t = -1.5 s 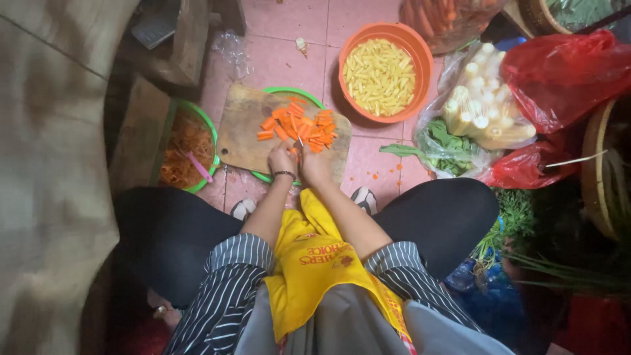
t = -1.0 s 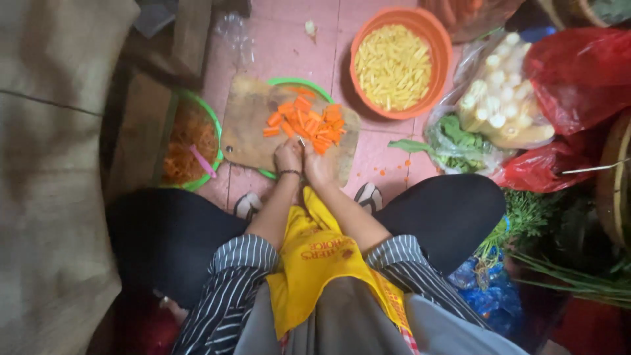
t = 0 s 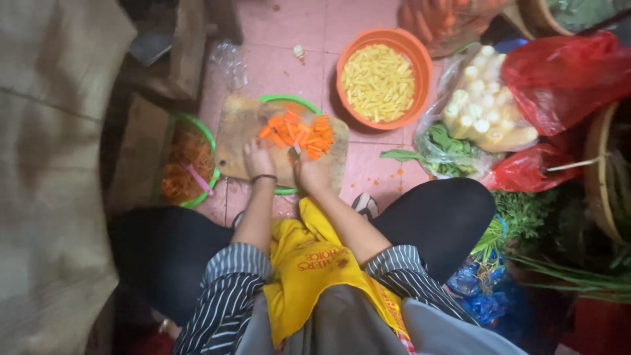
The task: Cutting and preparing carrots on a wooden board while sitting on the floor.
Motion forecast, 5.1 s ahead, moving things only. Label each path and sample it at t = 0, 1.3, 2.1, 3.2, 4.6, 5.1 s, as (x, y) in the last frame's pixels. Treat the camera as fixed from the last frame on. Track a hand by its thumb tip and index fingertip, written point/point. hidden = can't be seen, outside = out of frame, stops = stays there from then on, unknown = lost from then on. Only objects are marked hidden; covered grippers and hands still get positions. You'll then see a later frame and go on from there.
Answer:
small kitchen knife: (297, 152) (285, 159) (289, 153) stops
carrot piece: hidden (262, 153) (259, 146) (282, 155) stops
left hand: (264, 146)/(265, 142) (279, 164)/(281, 163) (265, 150)/(262, 138) (281, 153)/(281, 151) (282, 161)/(281, 154) (282, 155)/(282, 155)

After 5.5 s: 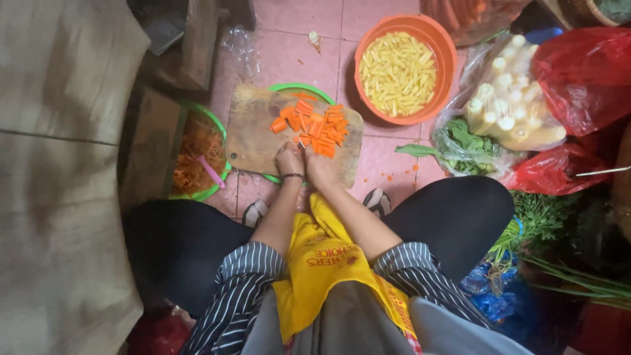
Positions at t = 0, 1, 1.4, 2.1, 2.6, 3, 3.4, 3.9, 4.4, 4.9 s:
carrot piece: hidden (268, 139) (296, 161) (295, 164) (295, 163) hidden hidden hidden hidden hidden
carrot piece: hidden (278, 149) (278, 149) (278, 149) (278, 149) (277, 148) (292, 158) (295, 158) (295, 154) (294, 160)
left hand: (295, 148)/(295, 149) (276, 147)/(280, 141) (286, 162)/(291, 157) (290, 160)/(292, 157) (290, 158)/(291, 157) (273, 147)/(273, 142) (286, 157)/(286, 152) (286, 156)/(284, 148) (290, 150)/(286, 143) (266, 162)/(226, 166)
right hand: (307, 154)/(310, 152) (303, 168)/(308, 165) (306, 160)/(313, 159) (304, 163)/(309, 160) (301, 159)/(309, 160) (304, 166)/(306, 160) (307, 161)/(310, 158) (305, 159)/(309, 157) (304, 161)/(304, 152) (304, 159)/(307, 157)

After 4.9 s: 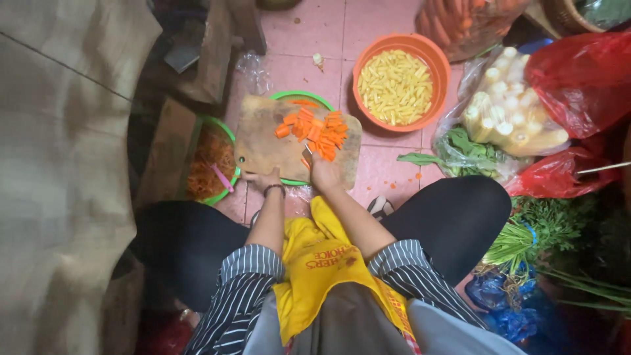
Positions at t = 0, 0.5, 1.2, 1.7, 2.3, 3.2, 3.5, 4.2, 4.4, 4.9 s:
small kitchen knife: (308, 154) (318, 153) (319, 160) (312, 165) (315, 161) (318, 162) (317, 165) (308, 161) stops
wooden cutting board: (298, 142) (302, 154) stops
carrot piece: hidden hidden (286, 159) (286, 159) (286, 159) (286, 159) (296, 164) (304, 167) stops
left hand: (279, 166)/(241, 170) (298, 175)/(280, 167) (306, 172)/(303, 166) (307, 170)/(307, 166) (307, 170)/(307, 166) (299, 164)/(301, 163) (294, 162)/(291, 155) (305, 167)/(306, 162) (305, 171)/(305, 167) (305, 172)/(305, 167)
right hand: (314, 161)/(317, 159) (326, 159)/(327, 159) (323, 168)/(326, 167) (316, 170)/(318, 167) (317, 171)/(322, 168) (319, 168)/(324, 166) (318, 172)/(324, 170) (314, 169)/(316, 165) (314, 173)/(318, 169) (313, 172)/(313, 164)

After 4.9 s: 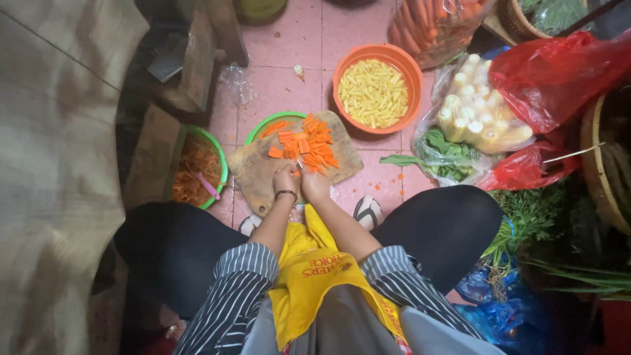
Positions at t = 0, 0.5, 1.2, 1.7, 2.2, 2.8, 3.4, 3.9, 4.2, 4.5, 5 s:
carrot piece: (276, 153) (276, 153) (276, 153) (276, 153) (278, 149) (293, 169) (293, 173) (293, 172) (294, 170) (296, 177) (296, 178)
left hand: (294, 177)/(294, 172) (292, 171)/(293, 170) (291, 174)/(291, 170) (293, 169)/(293, 170) (280, 151)/(284, 142) (294, 174)/(290, 165) (290, 173)/(290, 166) (294, 173)/(293, 169) stops

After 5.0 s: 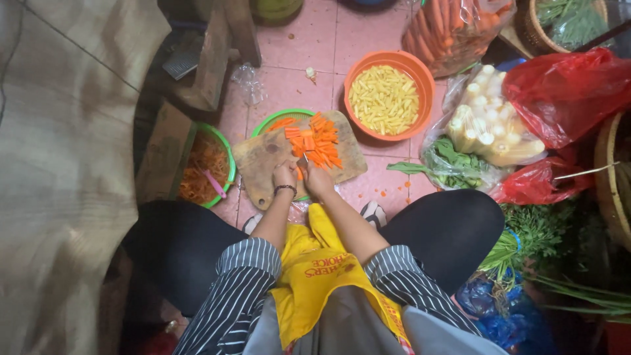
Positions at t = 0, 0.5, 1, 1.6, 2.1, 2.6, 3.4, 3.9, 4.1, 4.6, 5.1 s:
small kitchen knife: (304, 161) (300, 164) (304, 165) (303, 168) (300, 178) (308, 162) (302, 159) (300, 161) (306, 159) (302, 160) (298, 161)
carrot piece: hidden hidden hidden hidden (295, 148) (292, 163) (299, 168) (298, 169) (301, 170) (299, 169) (296, 169)
left hand: (293, 170)/(293, 166) (296, 168)/(295, 166) (294, 172)/(295, 167) (296, 170)/(297, 170) (301, 153)/(294, 142) (295, 169)/(286, 157) (298, 169)/(296, 166) stops
right hand: (302, 167)/(311, 168) (306, 172)/(308, 169) (305, 171)/(312, 170) (305, 174)/(310, 173) (299, 184)/(305, 179) (308, 169)/(316, 168) (307, 170)/(311, 165) stops

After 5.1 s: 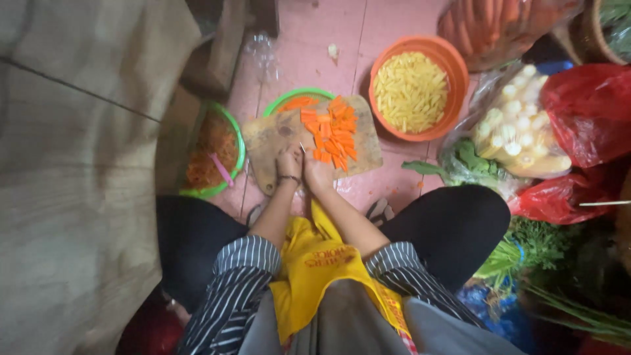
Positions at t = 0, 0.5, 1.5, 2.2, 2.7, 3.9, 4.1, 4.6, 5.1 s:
small kitchen knife: (303, 150) (338, 137) (309, 150) (303, 156) (308, 165) (311, 155) (308, 159) (306, 158) (302, 157)
wooden cutting board: (312, 145) (312, 145) (312, 145) (312, 145) (312, 145) (312, 145) (312, 145) (312, 145) (327, 160)
carrot piece: hidden (309, 138) (301, 158) (299, 159) hidden hidden hidden hidden hidden
carrot piece: hidden hidden hidden hidden (307, 143) (303, 163) (302, 159) (301, 151) hidden
left hand: (297, 152)/(300, 151) (315, 144)/(309, 135) (298, 158)/(298, 151) (296, 155)/(297, 154) (304, 149)/(302, 144) (297, 163)/(297, 155) (296, 161)/(297, 154) (298, 155)/(299, 153) (290, 134)/(265, 88)
right hand: (308, 156)/(311, 151) (335, 143)/(343, 141) (308, 160)/(315, 157) (307, 165)/(309, 158) (314, 177)/(315, 173) (311, 167)/(318, 162) (311, 169)/(314, 164) (312, 169)/(315, 163) (311, 170)/(311, 167)

